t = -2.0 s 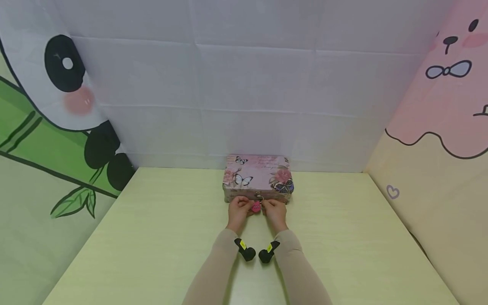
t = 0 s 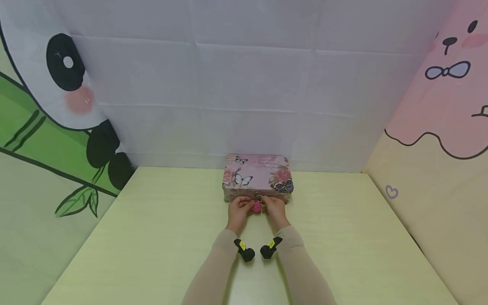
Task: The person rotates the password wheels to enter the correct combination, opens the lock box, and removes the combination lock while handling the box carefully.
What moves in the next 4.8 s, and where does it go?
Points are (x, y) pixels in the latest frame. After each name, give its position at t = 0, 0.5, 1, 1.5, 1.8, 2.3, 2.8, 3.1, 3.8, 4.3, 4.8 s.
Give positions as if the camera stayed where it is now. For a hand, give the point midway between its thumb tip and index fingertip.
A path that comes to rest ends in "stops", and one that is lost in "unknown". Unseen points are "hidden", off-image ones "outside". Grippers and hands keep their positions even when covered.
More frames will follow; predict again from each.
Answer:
small pink combination padlock: (257, 208) (256, 207) (256, 207) (256, 207) (256, 206) (257, 207) (257, 209) (257, 210) (259, 213) (261, 216) (265, 217)
left hand: (246, 201) (245, 201) (245, 201) (245, 200) (246, 199) (247, 200) (247, 202) (247, 202) (249, 205) (252, 207) (256, 209)
right hand: (255, 200) (253, 197) (253, 197) (254, 196) (254, 196) (255, 197) (255, 199) (255, 200) (257, 203) (260, 206) (264, 207)

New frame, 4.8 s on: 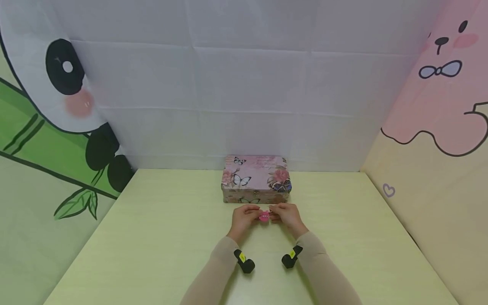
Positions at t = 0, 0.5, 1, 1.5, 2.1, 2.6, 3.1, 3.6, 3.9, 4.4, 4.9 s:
small pink combination padlock: (264, 217) (271, 220) (278, 225) (284, 229) (290, 231) (293, 234) (298, 239) (304, 246) (307, 250) stops
left hand: (254, 209) (262, 212) (269, 217) (274, 221) (280, 223) (284, 225) (289, 230) (295, 239) (297, 242) stops
right hand: (263, 207) (270, 210) (276, 215) (282, 219) (286, 220) (289, 222) (293, 228) (298, 234) (299, 238) stops

